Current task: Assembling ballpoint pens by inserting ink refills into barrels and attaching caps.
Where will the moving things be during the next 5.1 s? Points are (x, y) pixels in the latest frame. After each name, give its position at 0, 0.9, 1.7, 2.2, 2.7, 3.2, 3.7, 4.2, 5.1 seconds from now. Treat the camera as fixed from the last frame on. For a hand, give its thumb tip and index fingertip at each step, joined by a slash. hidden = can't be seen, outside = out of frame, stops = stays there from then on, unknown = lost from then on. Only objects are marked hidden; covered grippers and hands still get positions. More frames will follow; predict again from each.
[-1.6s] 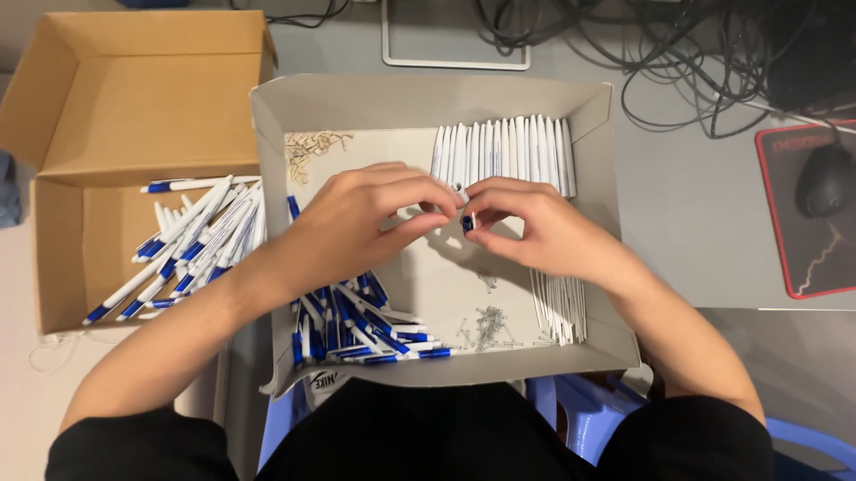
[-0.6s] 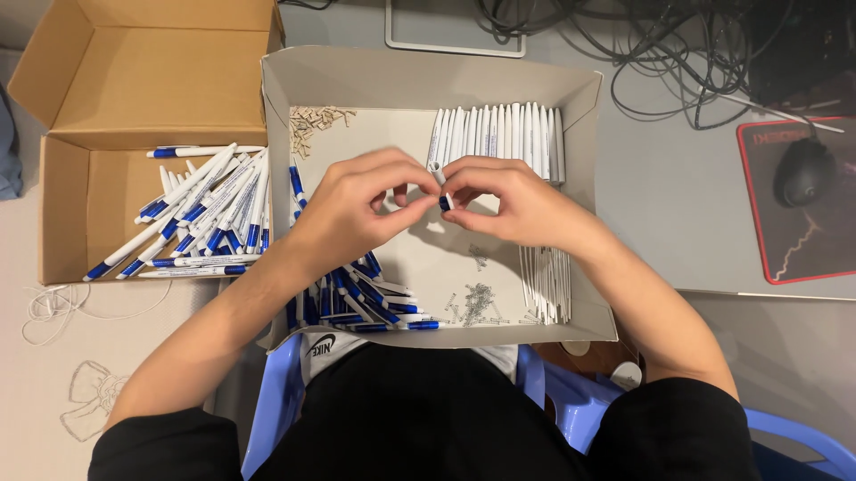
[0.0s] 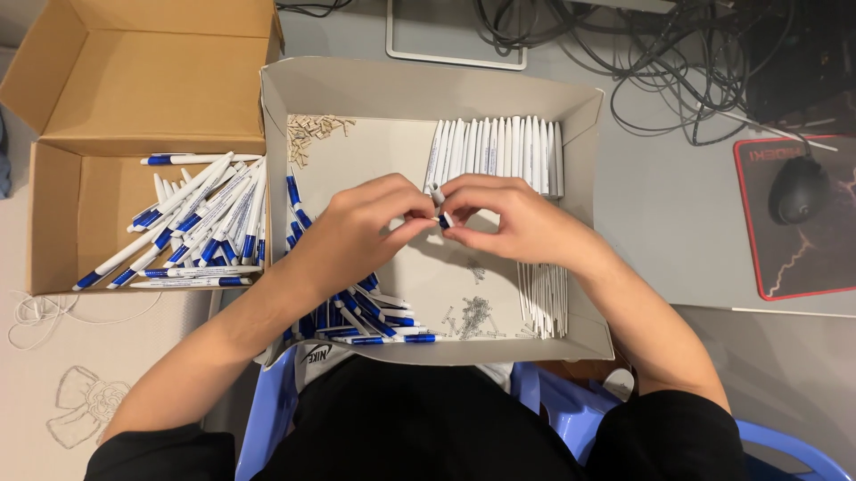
white pen barrel: (437, 195) (432, 198) (440, 191) (431, 194) (401, 198) (400, 205) (400, 214) (400, 224) (403, 221)
blue pen cap with white clip: (444, 220) (445, 225) (448, 217) (451, 226) (461, 198) (458, 202) (454, 212) (448, 223) (460, 213)
left hand: (427, 218)/(434, 218) (431, 220)/(440, 221) (429, 213)/(446, 208) (435, 203)/(440, 190) (405, 205)/(421, 194) (407, 209)/(418, 202) (412, 217)/(420, 211) (416, 231)/(424, 218) (419, 229)/(431, 212)
right hand: (447, 234)/(447, 224) (445, 236)/(453, 230) (454, 226)/(447, 219) (450, 233)/(442, 224) (458, 205)/(440, 196) (457, 208)/(434, 195) (450, 216)/(428, 201) (446, 228)/(425, 216) (453, 225)/(449, 213)

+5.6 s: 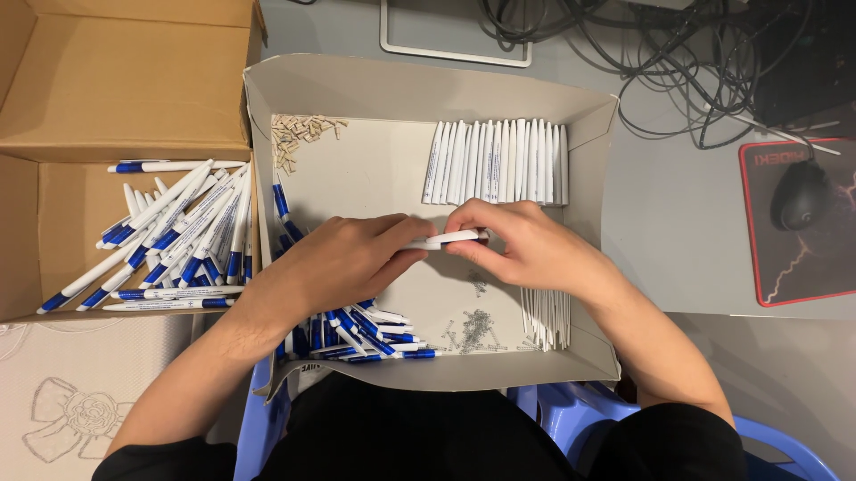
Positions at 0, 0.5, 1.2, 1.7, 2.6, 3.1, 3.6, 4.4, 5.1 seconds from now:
white pen barrel: (404, 244) (403, 242) (410, 244) (409, 240) (417, 247) (417, 249) (419, 252) stops
blue pen cap with white clip: (464, 237) (462, 235) (458, 241) (458, 239) (455, 243) (458, 249) (448, 251) (446, 253) (457, 256)
left hand: (421, 254)/(429, 238) (417, 250)/(427, 232) (425, 255)/(432, 235) (424, 249)/(427, 234) (424, 254)/(428, 239) (423, 258)/(436, 237) (429, 266)/(435, 247) (426, 267)/(430, 250) (427, 260)/(419, 259)
right hand: (453, 251)/(451, 238) (458, 246)/(452, 234) (449, 258)/(448, 245) (451, 251)/(441, 248) (454, 254)/(454, 249) (449, 268)/(454, 252) (454, 252)/(469, 262) (455, 249)/(471, 261) (443, 270)/(455, 260)

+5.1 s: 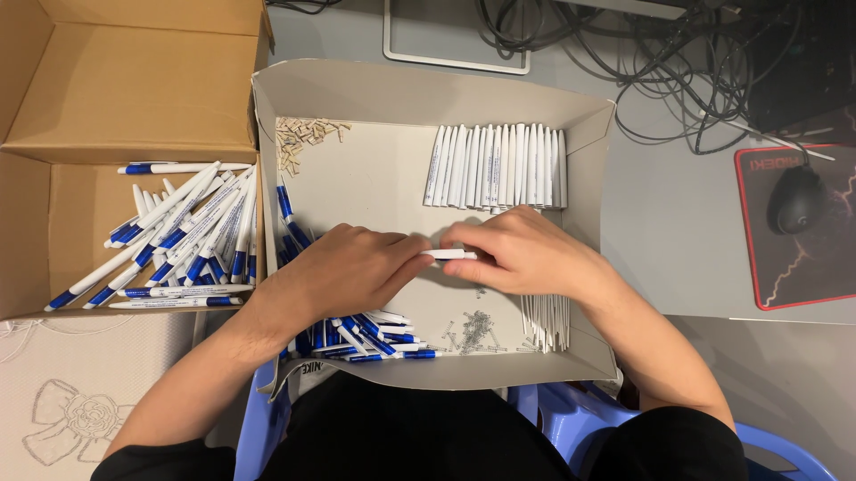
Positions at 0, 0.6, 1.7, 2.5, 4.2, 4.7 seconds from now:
white pen barrel: (425, 254) (427, 250) (414, 280) (428, 287) hidden hidden
blue pen cap with white clip: (456, 254) (455, 249) (452, 288) (468, 298) hidden hidden
left hand: (427, 258)/(419, 258) (427, 262)/(428, 249) (381, 270)/(403, 280) (409, 264)/(420, 272) unknown
right hand: (443, 267)/(454, 259) (450, 261)/(451, 247) (456, 275)/(484, 330) (457, 277)/(500, 318) (525, 270)/(550, 274) (522, 284)/(538, 287)

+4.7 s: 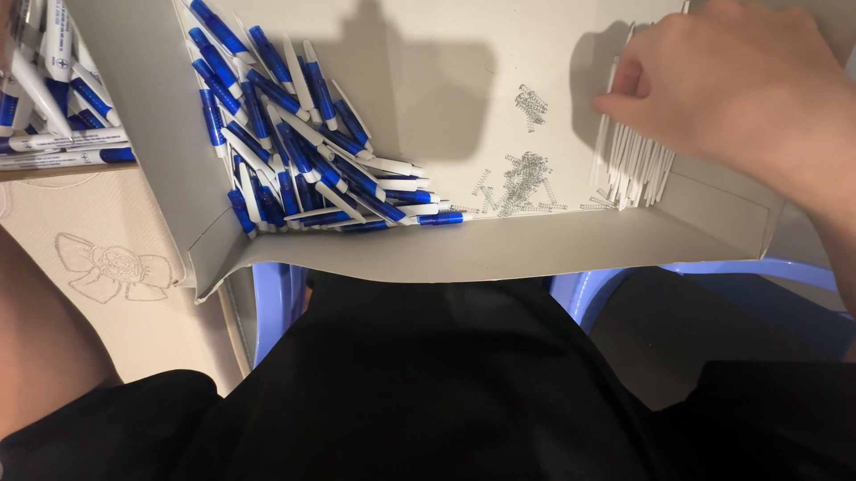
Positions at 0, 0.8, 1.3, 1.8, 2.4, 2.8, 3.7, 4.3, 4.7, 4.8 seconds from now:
thin white ink refill: hidden (596, 29) (576, 32) (586, 22) (564, 89) (559, 91) (561, 87) (567, 81) stops
small metal spring: hidden hidden hidden hidden (488, 57) (500, 73) (541, 76) (547, 70) stops
blue pen cap with white clip: hidden hidden hidden hidden hidden hidden hidden (368, 130) outside outside
right hand: (607, 100)/(630, 105) (614, 68)/(642, 70) (604, 52)/(609, 60) (606, 59)/(621, 51) (573, 88)/(579, 91) (570, 90)/(574, 98) (566, 83)/(576, 79) stops

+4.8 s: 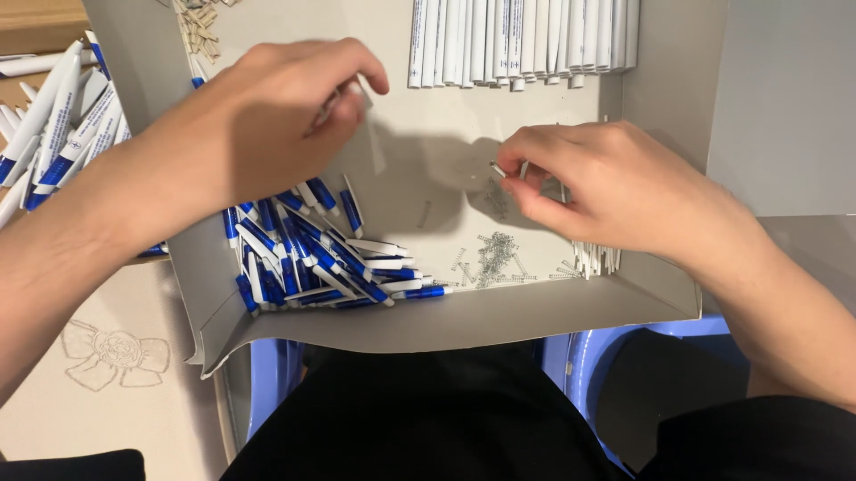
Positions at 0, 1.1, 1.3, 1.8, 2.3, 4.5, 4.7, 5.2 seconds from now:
blue pen cap with white clip: (358, 94) hidden hidden hidden hidden hidden hidden (394, 90)
white pen barrel: (416, 37) (415, 90) (422, 129) (441, 170) (459, 186) (549, 128) (548, 129) (578, 140)
left hand: (339, 98)/(375, 106) (408, 90)/(398, 79) (424, 124)/(408, 112) (443, 170)/(432, 155) (473, 195)/(467, 167) (395, 43)/(395, 31) (404, 52)/(406, 40) (482, 103)/(482, 101)
right hand: (517, 179)/(517, 179) (513, 179)/(513, 174) (517, 176)/(516, 172) (516, 181)/(517, 187) (500, 191)/(503, 180) (530, 141)/(528, 151) (531, 141)/(531, 154) (531, 147)/(523, 140)

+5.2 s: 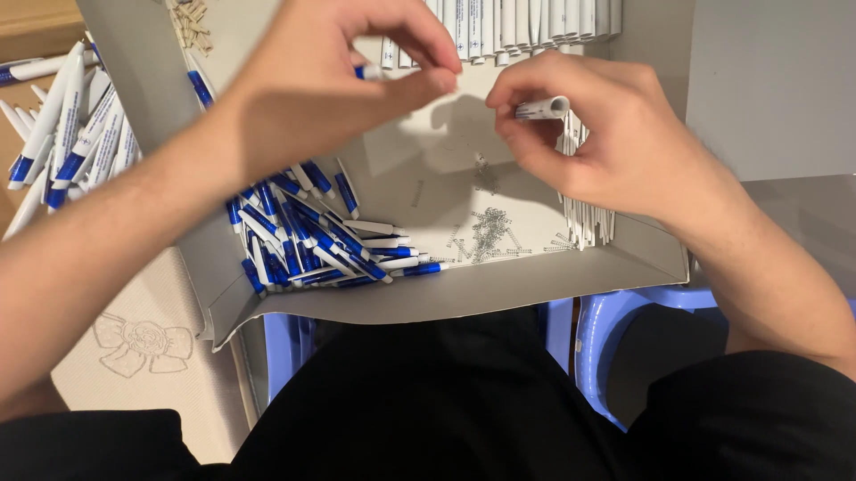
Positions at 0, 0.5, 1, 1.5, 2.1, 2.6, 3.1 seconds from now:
blue pen cap with white clip: (368, 72) (412, 112) (385, 121) (442, 102) (466, 115) (471, 124) (476, 140)
white pen barrel: (542, 110) (542, 121) (547, 118) (542, 130) (553, 121) (549, 130) (546, 138)
small beige plunger pin: (457, 77) (492, 120) (493, 121) (486, 131) (497, 118) (493, 127) hidden
left hand: (453, 80)/(455, 78) (488, 125)/(488, 120) (433, 77)/(458, 72) (436, 79)/(434, 59) (457, 137)/(458, 103) (463, 137)/(470, 120) (470, 156)/(479, 137)
right hand: (509, 121)/(499, 114) (502, 122)/(500, 121) (507, 122)/(511, 125) (499, 137)/(506, 137) (503, 123)/(509, 127) (502, 133)/(506, 134) (494, 150)/(495, 135)

